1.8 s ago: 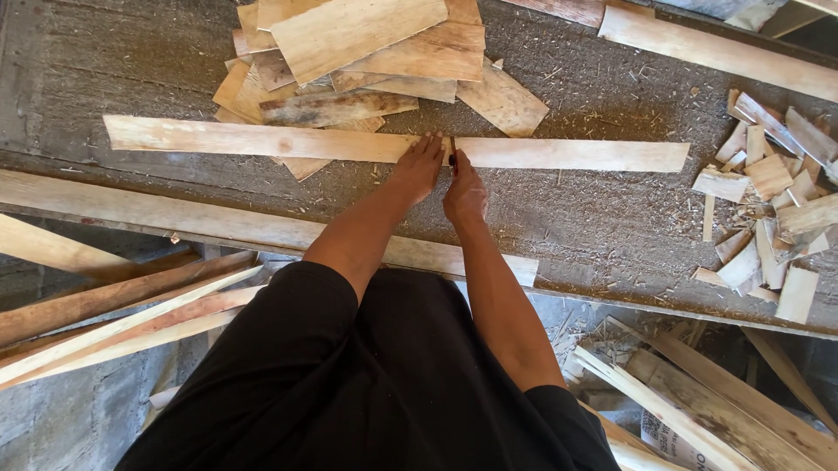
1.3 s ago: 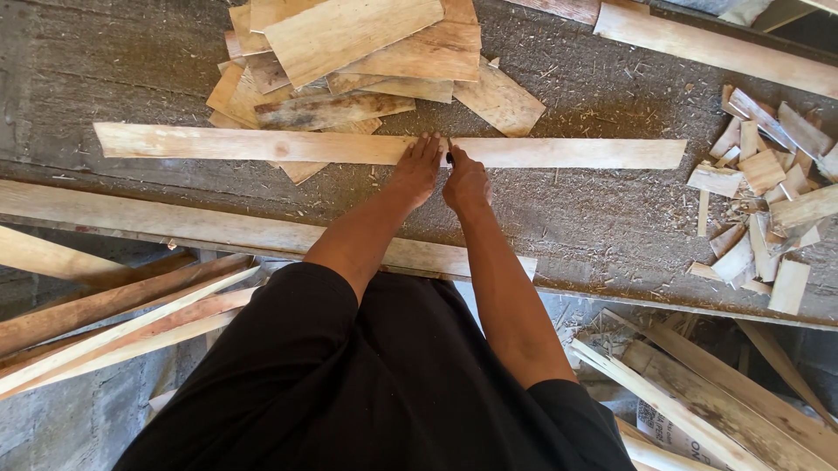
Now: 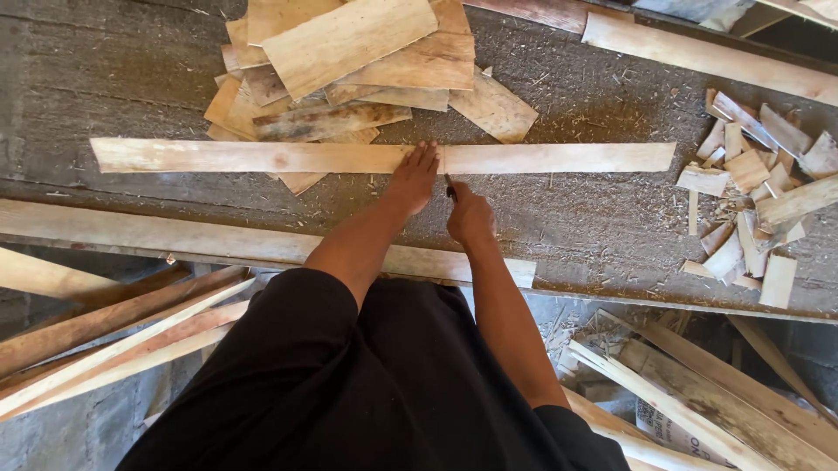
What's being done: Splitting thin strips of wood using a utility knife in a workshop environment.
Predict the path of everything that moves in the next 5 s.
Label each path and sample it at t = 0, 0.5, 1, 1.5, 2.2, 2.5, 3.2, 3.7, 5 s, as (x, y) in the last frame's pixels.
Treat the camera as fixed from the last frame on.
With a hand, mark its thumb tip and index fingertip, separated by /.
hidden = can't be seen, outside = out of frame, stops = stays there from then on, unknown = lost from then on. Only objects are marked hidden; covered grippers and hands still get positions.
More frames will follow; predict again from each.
red utility knife: (452, 191) (448, 162) (449, 160) (453, 173) (455, 188) (455, 196) (454, 165) (452, 163) (463, 206)
shorter thin wood strip: (560, 158) (560, 158) (560, 158) (560, 158) (560, 158) (560, 158) (560, 158) (560, 158) (574, 180)
longer thin wood strip: (268, 157) (268, 157) (268, 157) (268, 157) (268, 157) (268, 157) (268, 157) (268, 157) (288, 189)
left hand: (420, 179)/(438, 151) (421, 181)/(440, 154) (425, 183)/(439, 155) (426, 181)/(441, 153) (425, 177)/(442, 152) (422, 181)/(439, 154) (421, 184)/(443, 156) (426, 186)/(436, 156) (431, 182)/(443, 173)
right hand: (458, 205)/(451, 188) (453, 180)/(456, 158) (451, 184)/(450, 157) (453, 194)/(451, 170) (458, 214)/(454, 185) (459, 217)/(453, 195) (456, 185)/(458, 160) (451, 188)/(449, 162) (471, 186)/(473, 161)

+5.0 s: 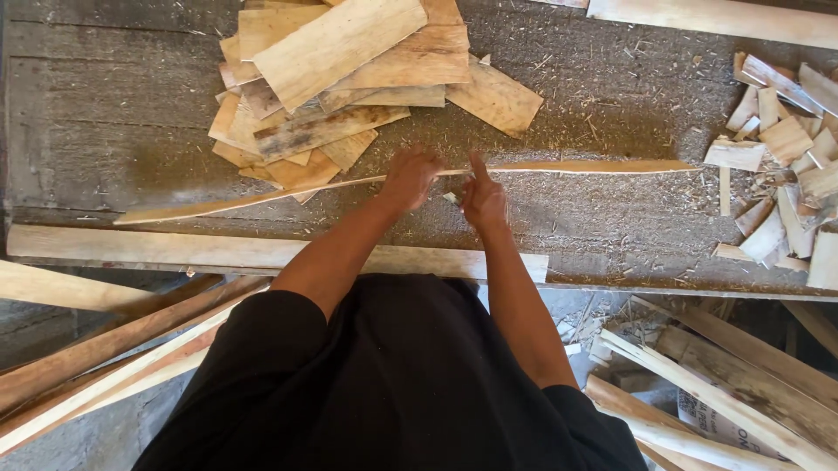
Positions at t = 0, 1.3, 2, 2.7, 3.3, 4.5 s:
red utility knife: (460, 201) (445, 193) (500, 203) stops
shorter thin wood strip: (580, 166) (596, 152) (546, 144) (546, 144) (550, 136) (549, 167)
longer thin wood strip: (285, 195) (225, 84) (493, 89) outside outside outside
left hand: (430, 177)/(441, 168) (414, 207)/(418, 203) (438, 253)/(436, 248) (409, 221)/(410, 201) (433, 163)/(418, 144) (433, 167)/(436, 159)
right hand: (471, 179)/(472, 152) (444, 184)/(450, 181) (444, 210)/(443, 205) (707, 93)/(712, 90) (636, 141)/(673, 122) (560, 162)/(610, 161)

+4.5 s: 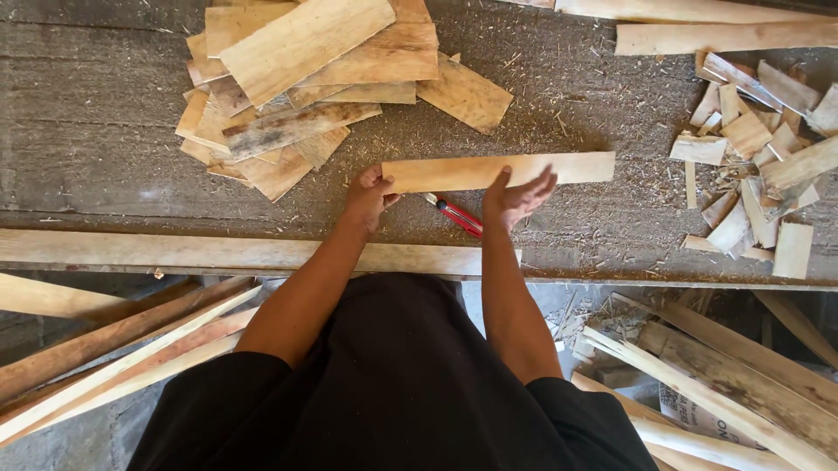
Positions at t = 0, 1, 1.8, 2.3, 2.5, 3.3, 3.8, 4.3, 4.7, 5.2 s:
shorter thin wood strip: (499, 171) (505, 169) (507, 160) (510, 157) (511, 158) (517, 155) (518, 153) (515, 150) (512, 149) (511, 158)
left hand: (392, 177)/(395, 170) (397, 180)/(398, 171) (400, 166)/(399, 153) (402, 169)/(402, 151) (402, 168)/(402, 152) (406, 167)/(404, 155) (407, 170)/(407, 158) (407, 169)/(405, 160) (402, 173)/(399, 160) (404, 179)/(407, 163)
right hand: (511, 166)/(557, 162) (480, 137)/(505, 119) (458, 115)/(487, 101) (460, 115)/(483, 101) (461, 117)/(483, 101) (454, 111)/(485, 101) (454, 112)/(483, 101) (451, 112)/(479, 99) (449, 117)/(473, 101) (549, 177)/(571, 171)

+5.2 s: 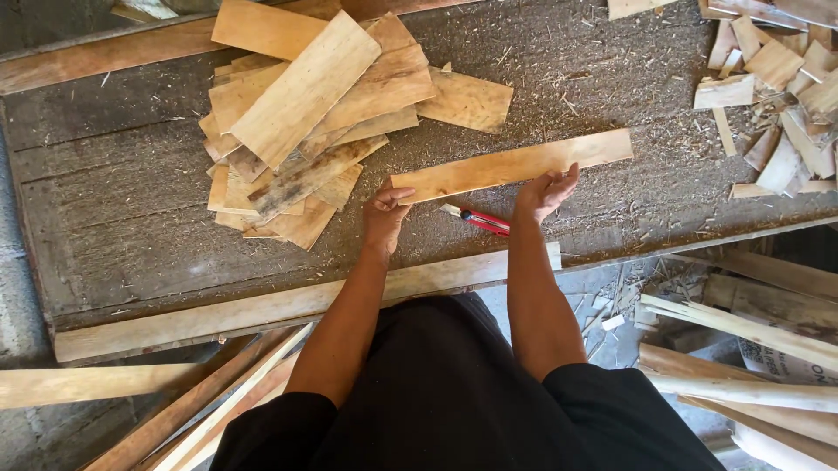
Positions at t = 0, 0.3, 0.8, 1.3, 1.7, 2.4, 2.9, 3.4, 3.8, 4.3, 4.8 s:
shorter thin wood strip: (512, 165) (510, 162) (480, 173) (452, 188) (468, 188) (472, 187) (467, 184) (477, 181) (463, 191) (478, 202) (481, 212)
left hand: (411, 205)/(411, 189) (403, 199)/(404, 188) (388, 198)/(371, 183) (378, 199)/(373, 188) (398, 209)/(399, 195) (407, 215)/(415, 205) (396, 204)/(387, 193) (411, 205)/(408, 193) (392, 213)/(386, 199) (419, 242)/(419, 229) (434, 263)/(437, 238)
right hand: (556, 174)/(578, 163) (541, 175)/(554, 152) (507, 171)/(508, 165) (502, 129)/(524, 119) (505, 130)/(526, 117) (504, 133)/(525, 118) (488, 132)/(506, 120) (492, 134)/(506, 121) (501, 142)/(510, 125) (533, 160)/(568, 171) (533, 166)/(563, 166)

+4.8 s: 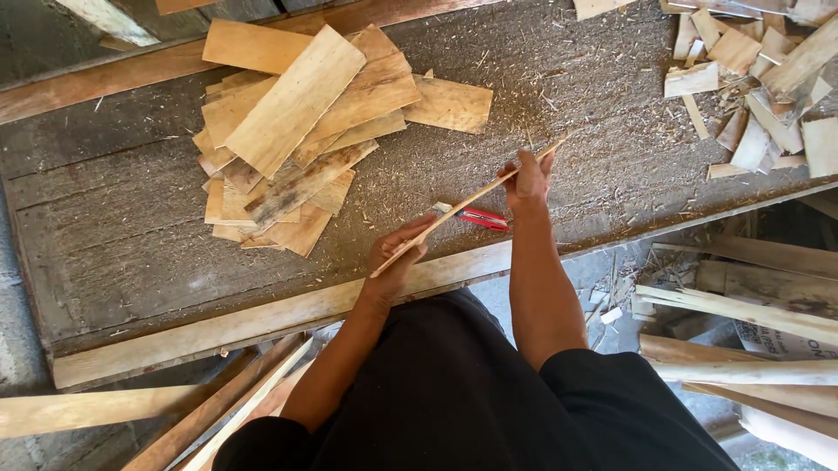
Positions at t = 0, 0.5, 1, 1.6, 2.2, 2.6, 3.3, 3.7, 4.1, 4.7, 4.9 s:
shorter thin wood strip: (473, 199) (479, 193) (484, 202) (484, 182) (482, 173) (484, 174) (482, 170) (468, 168) (471, 171) (454, 158) (453, 159)
left hand: (428, 248)/(429, 224) (405, 280)/(406, 265) (409, 288)/(430, 263) (397, 270)/(401, 272) (394, 230)/(396, 233) (404, 240)/(402, 238) (424, 257)/(421, 255) (442, 271)/(436, 241) (467, 309)/(454, 246) (453, 267)/(449, 237) (448, 267)/(445, 236)
right hand: (521, 152)/(551, 152) (532, 131)/(565, 140) (516, 130)/(539, 124) (530, 125)/(569, 124) (540, 116)/(578, 122) (539, 114)/(576, 115) (512, 124)/(526, 120) (484, 144)/(485, 130) (470, 154)/(475, 138) (461, 142)/(459, 125) (471, 139)/(462, 123)

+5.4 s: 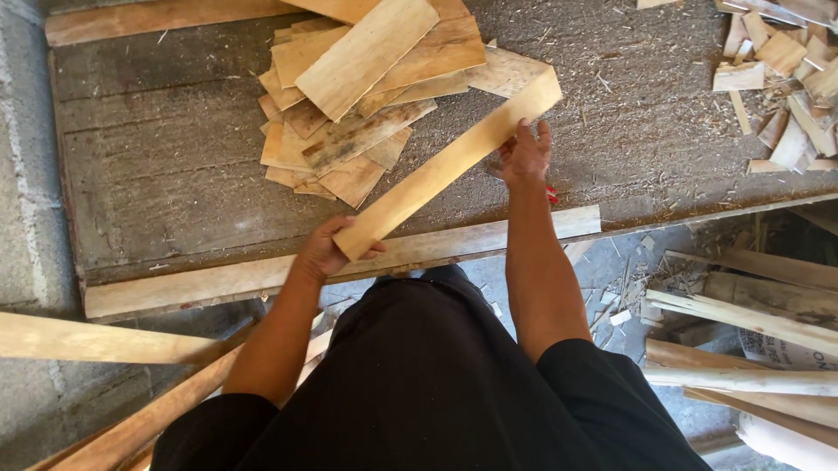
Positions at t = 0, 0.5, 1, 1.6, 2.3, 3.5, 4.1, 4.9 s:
red utility knife: (551, 195) (551, 195) (492, 175) (556, 173) (576, 181) stops
shorter thin wood strip: (449, 164) (432, 163) (438, 161) (426, 169) (410, 166) (451, 155) stops
left hand: (351, 217)/(376, 220) (333, 205)/(330, 201) (343, 200)/(336, 200) (336, 209)/(326, 208) (307, 210)/(299, 201) (348, 190)/(350, 187) (352, 186)/(355, 186) (355, 195)/(349, 189)
right hand: (524, 120)/(540, 118) (525, 132)/(534, 129) (508, 194)/(510, 174) (555, 188)/(569, 167) (498, 147)/(498, 142) (444, 118)/(466, 103) (445, 118)/(465, 103) (438, 128)/(441, 133)

